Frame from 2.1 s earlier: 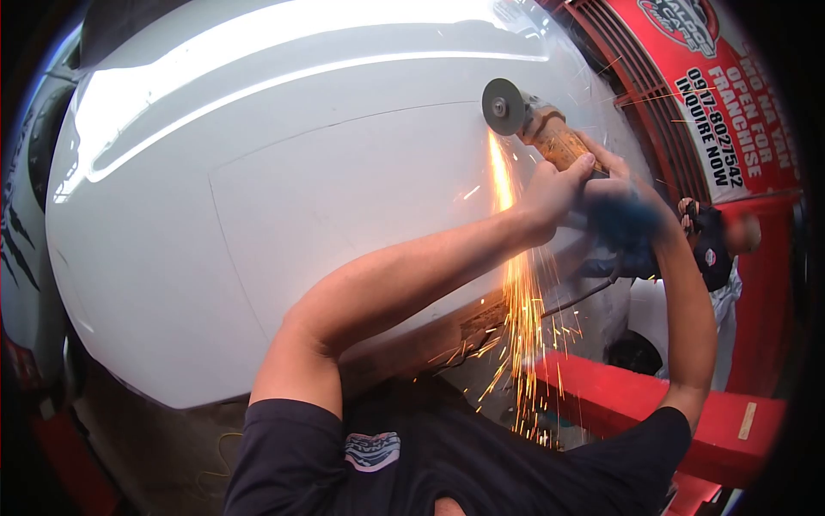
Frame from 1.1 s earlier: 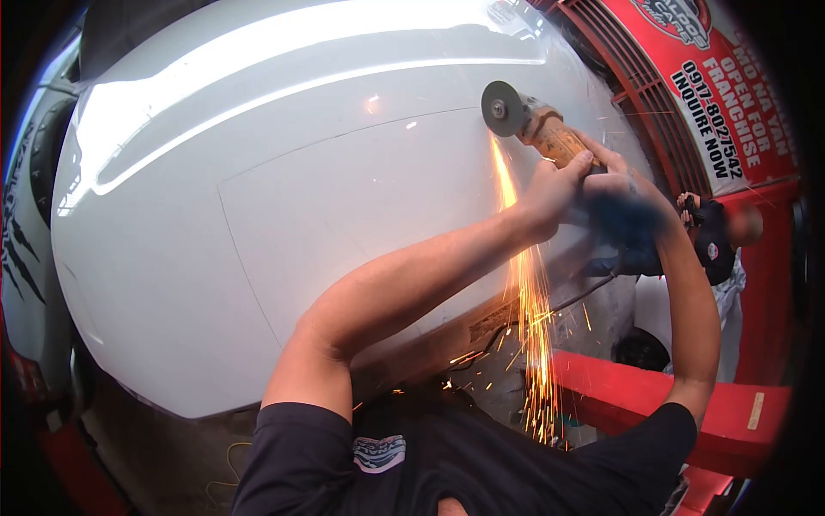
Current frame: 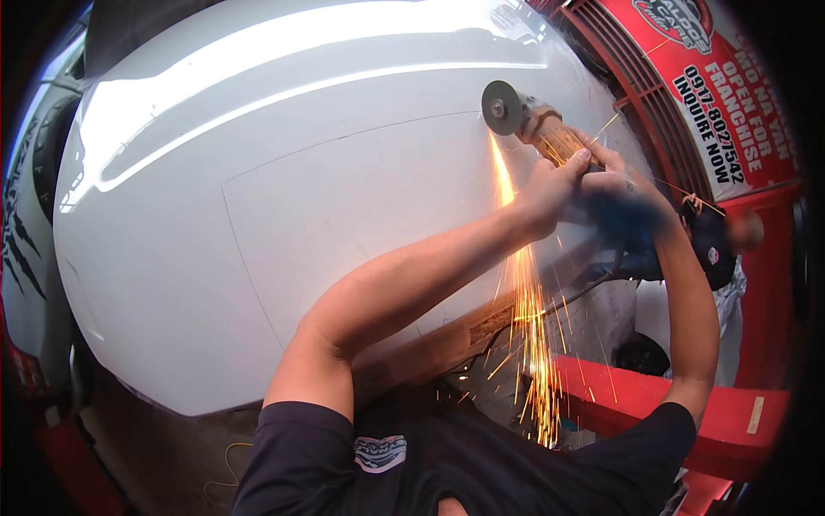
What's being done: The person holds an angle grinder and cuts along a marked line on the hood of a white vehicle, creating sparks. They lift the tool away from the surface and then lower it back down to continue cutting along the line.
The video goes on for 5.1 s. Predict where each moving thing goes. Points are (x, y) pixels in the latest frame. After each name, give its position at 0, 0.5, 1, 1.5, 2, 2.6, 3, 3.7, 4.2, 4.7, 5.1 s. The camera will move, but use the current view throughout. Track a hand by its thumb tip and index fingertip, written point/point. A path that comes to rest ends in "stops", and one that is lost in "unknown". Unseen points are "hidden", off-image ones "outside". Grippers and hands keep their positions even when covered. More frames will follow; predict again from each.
orange angle grinder: (556, 139) (556, 136) (556, 140) (555, 138) (554, 136) (562, 154) (555, 149) (556, 143) (563, 160) (569, 175) (573, 186)
left hand: (583, 148)/(592, 170) (581, 144)/(591, 163) (584, 147)/(594, 168) (582, 147)/(590, 169) (582, 145)/(589, 165) (590, 163)/(595, 184) (582, 157)/(589, 177) (582, 150)/(591, 172) (591, 168)/(596, 188) (596, 186)/(598, 207) (601, 198)/(602, 216)
right hand: (588, 185)/(572, 132) (586, 181)/(568, 127) (589, 185)/(571, 131) (587, 183)/(570, 130) (585, 182)/(571, 129) (594, 198)/(577, 145) (586, 197)/(570, 142) (589, 189)/(574, 133) (595, 207)/(581, 151) (598, 223)/(585, 164) (600, 235)/(587, 175)

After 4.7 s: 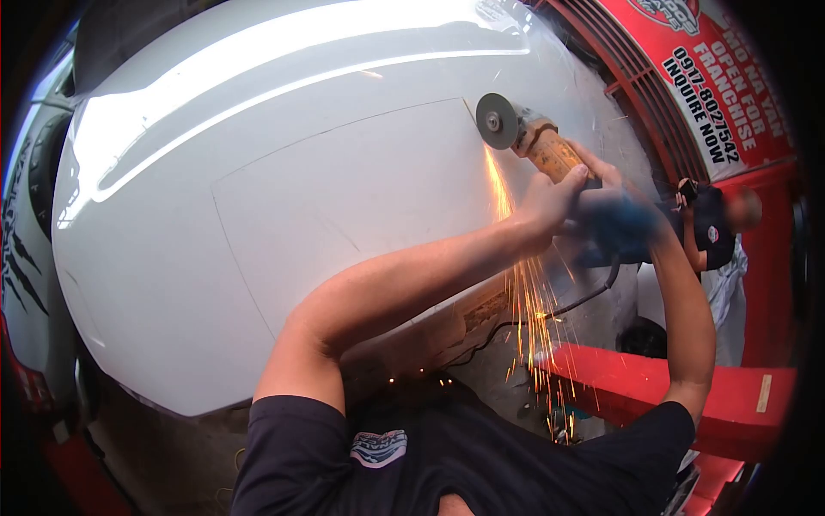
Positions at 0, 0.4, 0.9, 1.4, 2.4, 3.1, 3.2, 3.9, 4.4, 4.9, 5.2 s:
orange angle grinder: (552, 155) (557, 165) (561, 178) (565, 193) (548, 148) (535, 125) (535, 123) (540, 133) (551, 162) (556, 175) (561, 182)
left hand: (580, 163)/(584, 186) (585, 175)/(589, 195) (590, 190)/(591, 205) (590, 206)/(590, 215) (576, 158)/(580, 172) (564, 134)/(568, 150) (564, 134)/(567, 150) (566, 143)/(573, 160) (577, 171)/(581, 188) (583, 186)/(585, 197) (586, 198)/(586, 212)
right hand: (583, 200)/(568, 144) (587, 213)/(571, 155) (590, 229)/(576, 169) (591, 244)/(578, 181) (577, 197)/(564, 137) (564, 171)/(550, 116) (563, 170)/(549, 115) (569, 182)/(554, 129) (580, 210)/(568, 151) (583, 223)/(573, 164) unknown

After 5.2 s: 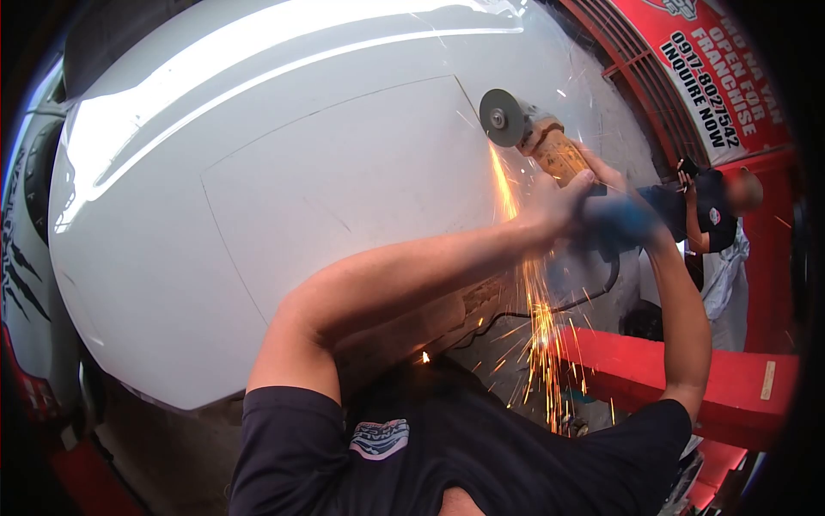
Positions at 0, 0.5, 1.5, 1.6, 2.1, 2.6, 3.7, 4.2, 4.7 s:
orange angle grinder: (559, 156) (564, 171) (550, 132) (548, 128) (558, 154) (565, 181) (570, 199) (568, 191) (569, 201)
left hand: (586, 172)/(587, 187) (593, 186)/(591, 198) (579, 145)/(578, 161) (576, 140)/(577, 157) (586, 166)/(587, 177) (593, 196)/(590, 205) (599, 214)/(595, 218) (596, 208)/(591, 207) (600, 217)/(586, 210)

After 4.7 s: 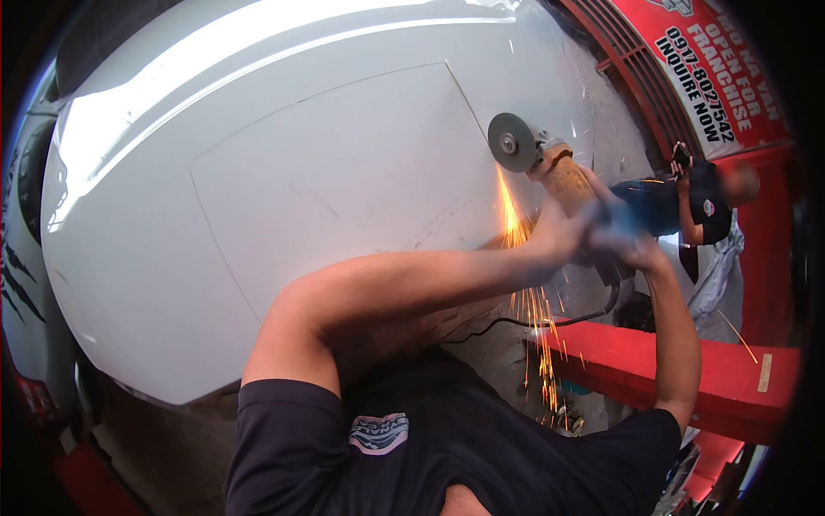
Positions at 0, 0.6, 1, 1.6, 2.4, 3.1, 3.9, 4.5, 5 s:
orange angle grinder: (567, 184) (573, 196) (571, 190) (570, 182) (574, 200) (570, 199) (571, 197) (563, 168) (563, 168)
left hand: (599, 200)/(583, 195) (598, 212)/(585, 212) (600, 207)/(595, 209) (595, 198)/(589, 198) (606, 220)/(583, 209) (596, 215)/(586, 215) (598, 216)/(586, 208) (592, 183)/(584, 177) (593, 183)/(586, 181)
right hand: (596, 242)/(580, 169) (599, 255)/(584, 180) (596, 248)/(583, 175) (595, 238)/(581, 167) (598, 256)/(585, 181) (597, 256)/(586, 181) (594, 254)/(582, 180) (590, 226)/(575, 153) (589, 226)/(575, 152)

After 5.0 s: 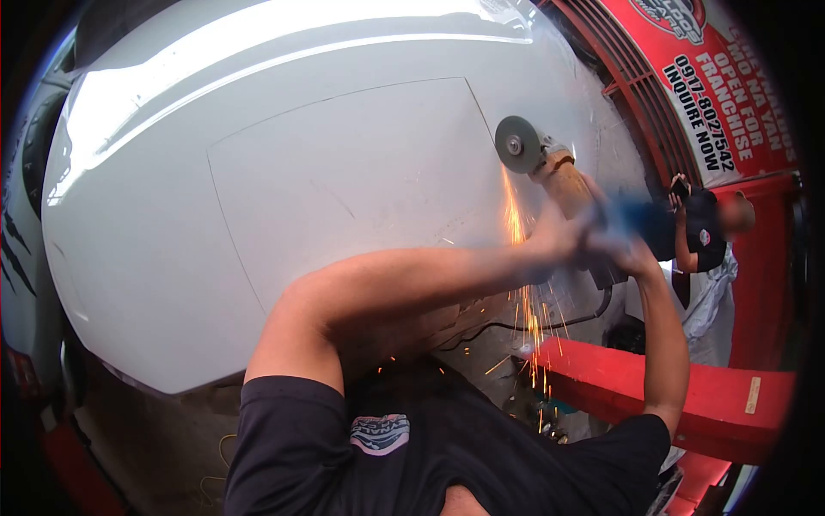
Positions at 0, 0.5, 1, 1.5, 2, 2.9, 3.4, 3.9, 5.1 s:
orange angle grinder: (569, 190) (567, 181) (560, 163) (555, 153) (552, 141) (548, 125) (572, 141) (572, 134) (569, 129)
left hand: (595, 205)/(589, 203) (589, 197)/(582, 196) (588, 179)/(583, 180) (582, 165)/(578, 171) (578, 155)/(575, 164) (576, 141)/(570, 151) (595, 159)/(584, 166) (595, 147)/(592, 159) (592, 140)/(589, 158)
right hand: (590, 245)/(581, 175) (587, 235)/(580, 166) (580, 217)/(571, 156) (577, 205)/(567, 146) (573, 190)/(565, 133) (574, 172)/(560, 116) (594, 195)/(586, 134) (596, 183)/(583, 123) (589, 171)/(579, 115)

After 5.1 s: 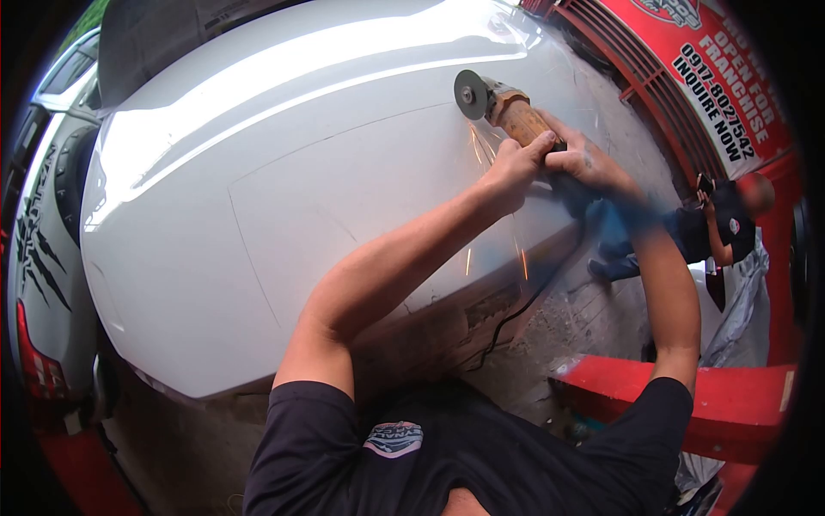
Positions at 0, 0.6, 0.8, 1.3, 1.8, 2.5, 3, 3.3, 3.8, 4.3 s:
orange angle grinder: (525, 125) (526, 123) (590, 135) (636, 254) (567, 404) (562, 417) (566, 458) (584, 441) (591, 421) (579, 448)
left hand: (549, 130)/(556, 151) (551, 131)/(555, 149) (600, 166)/(582, 156) (469, 409)/(481, 376) (320, 451)/(352, 454) (306, 505)/(326, 489) (335, 460)/(322, 453) outside (349, 496)/(345, 485) (310, 474)/(306, 455)
right hand: (549, 163)/(539, 109) (549, 166)/(539, 115) (595, 188)/(593, 135) (630, 294)/(625, 261) (555, 438)/(549, 404) (576, 425)/(557, 409) (573, 457)/(587, 434) (578, 447)/(574, 439) (583, 439)/(578, 420) (560, 475)/(580, 442)

